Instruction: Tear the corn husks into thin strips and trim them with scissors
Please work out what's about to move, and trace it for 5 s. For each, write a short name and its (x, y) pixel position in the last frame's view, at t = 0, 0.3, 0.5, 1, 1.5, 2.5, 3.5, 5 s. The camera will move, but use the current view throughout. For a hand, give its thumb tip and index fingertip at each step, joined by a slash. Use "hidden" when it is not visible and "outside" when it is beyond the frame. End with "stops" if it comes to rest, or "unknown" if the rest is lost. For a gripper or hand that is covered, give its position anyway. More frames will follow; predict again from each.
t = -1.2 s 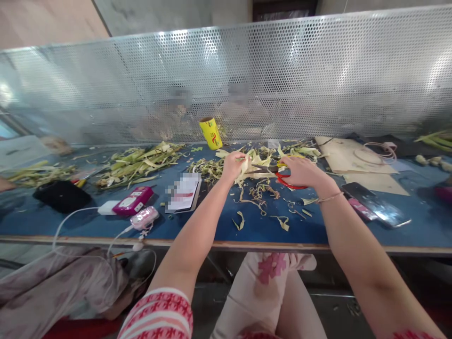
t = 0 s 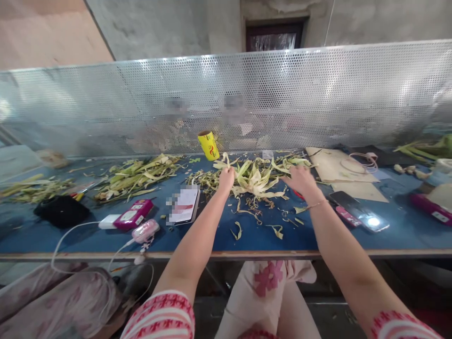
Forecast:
pale corn husk bunch: (256, 179) (251, 179) (252, 179) (274, 172) (283, 176) stops
thin corn husk strip: hidden hidden hidden (243, 178) (254, 187) (261, 185) stops
left hand: (232, 167)/(234, 174) (242, 170)/(242, 173) (242, 169)/(242, 169) (244, 169)/(241, 169) (250, 172)/(248, 172) (263, 176)/(261, 179) stops
right hand: (281, 178)/(288, 172) (259, 191)/(256, 182) (261, 184)/(259, 182) (281, 178)/(280, 166) (260, 185)/(258, 189) (263, 175)/(259, 174) (259, 177)/(261, 176) (259, 174)/(260, 175)

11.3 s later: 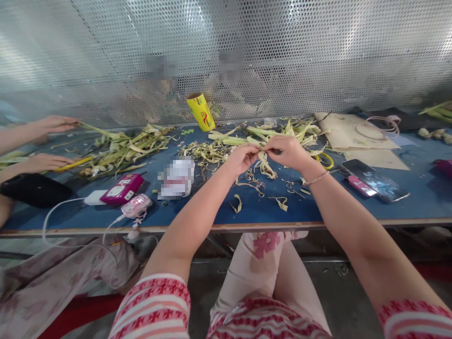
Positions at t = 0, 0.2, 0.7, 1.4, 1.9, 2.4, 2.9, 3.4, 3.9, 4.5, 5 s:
right hand: (266, 151)/(261, 154) (268, 152)/(262, 155) (262, 146)/(260, 146) (265, 146)/(261, 147) (265, 147)/(261, 149) (264, 146)/(261, 147) (261, 146)/(260, 147) (262, 144)/(261, 144) stops

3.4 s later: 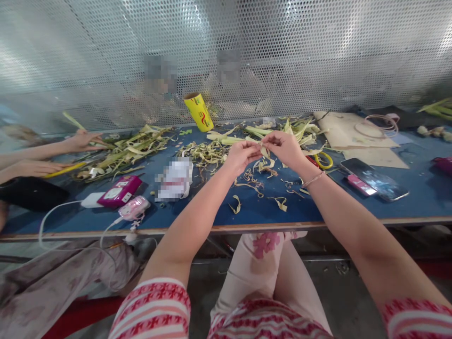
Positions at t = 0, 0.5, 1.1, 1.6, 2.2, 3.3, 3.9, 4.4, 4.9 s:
thin corn husk strip: (264, 151) (263, 149) (263, 149) (261, 147) (255, 145) (258, 145) (264, 146) (260, 142) (252, 141)
left hand: (263, 147)/(258, 146) (260, 145)/(259, 145) (260, 146)/(261, 146) (260, 143)/(256, 144) (250, 138)/(247, 139) (259, 140)/(253, 142) (262, 142)/(255, 144) (251, 136)/(246, 138) (246, 132)/(241, 136)
right hand: (261, 144)/(260, 144) (261, 141)/(260, 143) (260, 141)/(260, 144) (263, 141)/(263, 145) (266, 144)/(266, 150) (262, 146)/(261, 150) (276, 138)/(274, 140) (322, 115)/(323, 121) unknown

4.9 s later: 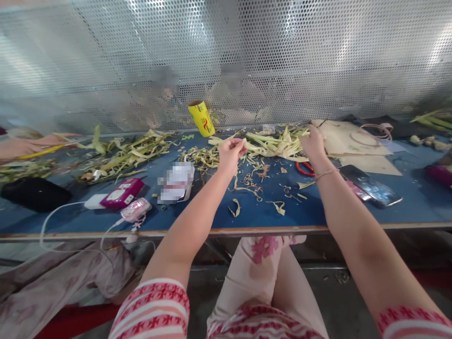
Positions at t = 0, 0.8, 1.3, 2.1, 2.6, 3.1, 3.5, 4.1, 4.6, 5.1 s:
red and yellow scissors: (306, 167) (306, 167) (306, 167) (306, 167) (306, 167) (306, 167) (313, 167) (313, 124) (272, 155) (269, 157)
thin corn husk strip: (251, 147) (261, 155) (261, 154) (260, 156) (260, 156) (254, 150) (252, 147) (246, 137) (237, 132) (245, 133)
left hand: (246, 138)/(241, 142) (261, 149)/(258, 151) (259, 150)/(257, 150) (260, 153)/(258, 153) (259, 156)/(263, 155) (253, 150)/(249, 149) (253, 149)/(246, 148) (246, 144)/(241, 144) (239, 140)/(234, 140) (246, 144)/(242, 143)

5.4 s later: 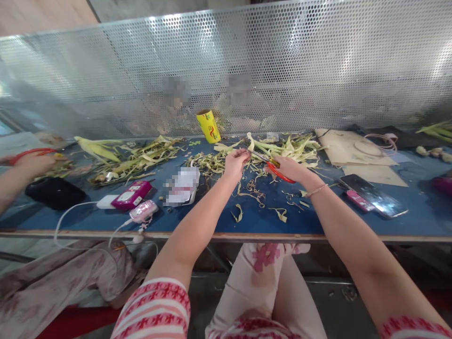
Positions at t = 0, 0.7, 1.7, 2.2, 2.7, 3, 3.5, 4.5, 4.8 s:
red and yellow scissors: (272, 165) (273, 165) (290, 162) (304, 167) stops
thin corn husk strip: (251, 144) (250, 149) (252, 154) (261, 158) (263, 158) (264, 160) (268, 157) (264, 152) (263, 153)
left hand: (251, 153)/(247, 151) (250, 153)/(247, 151) (252, 154)/(251, 151) (266, 159)/(260, 159) (265, 158)/(263, 159) (259, 170)/(262, 165) (255, 174)/(260, 173) (267, 158)/(262, 156) (265, 155)/(260, 155)
right hand: (262, 169)/(273, 170) (260, 167)/(274, 171) (284, 159)/(292, 164) (263, 163)/(258, 159) (265, 160)/(261, 161) (266, 160)/(263, 161) (267, 160)/(266, 161) (267, 153)/(265, 152) (267, 154)/(263, 153)

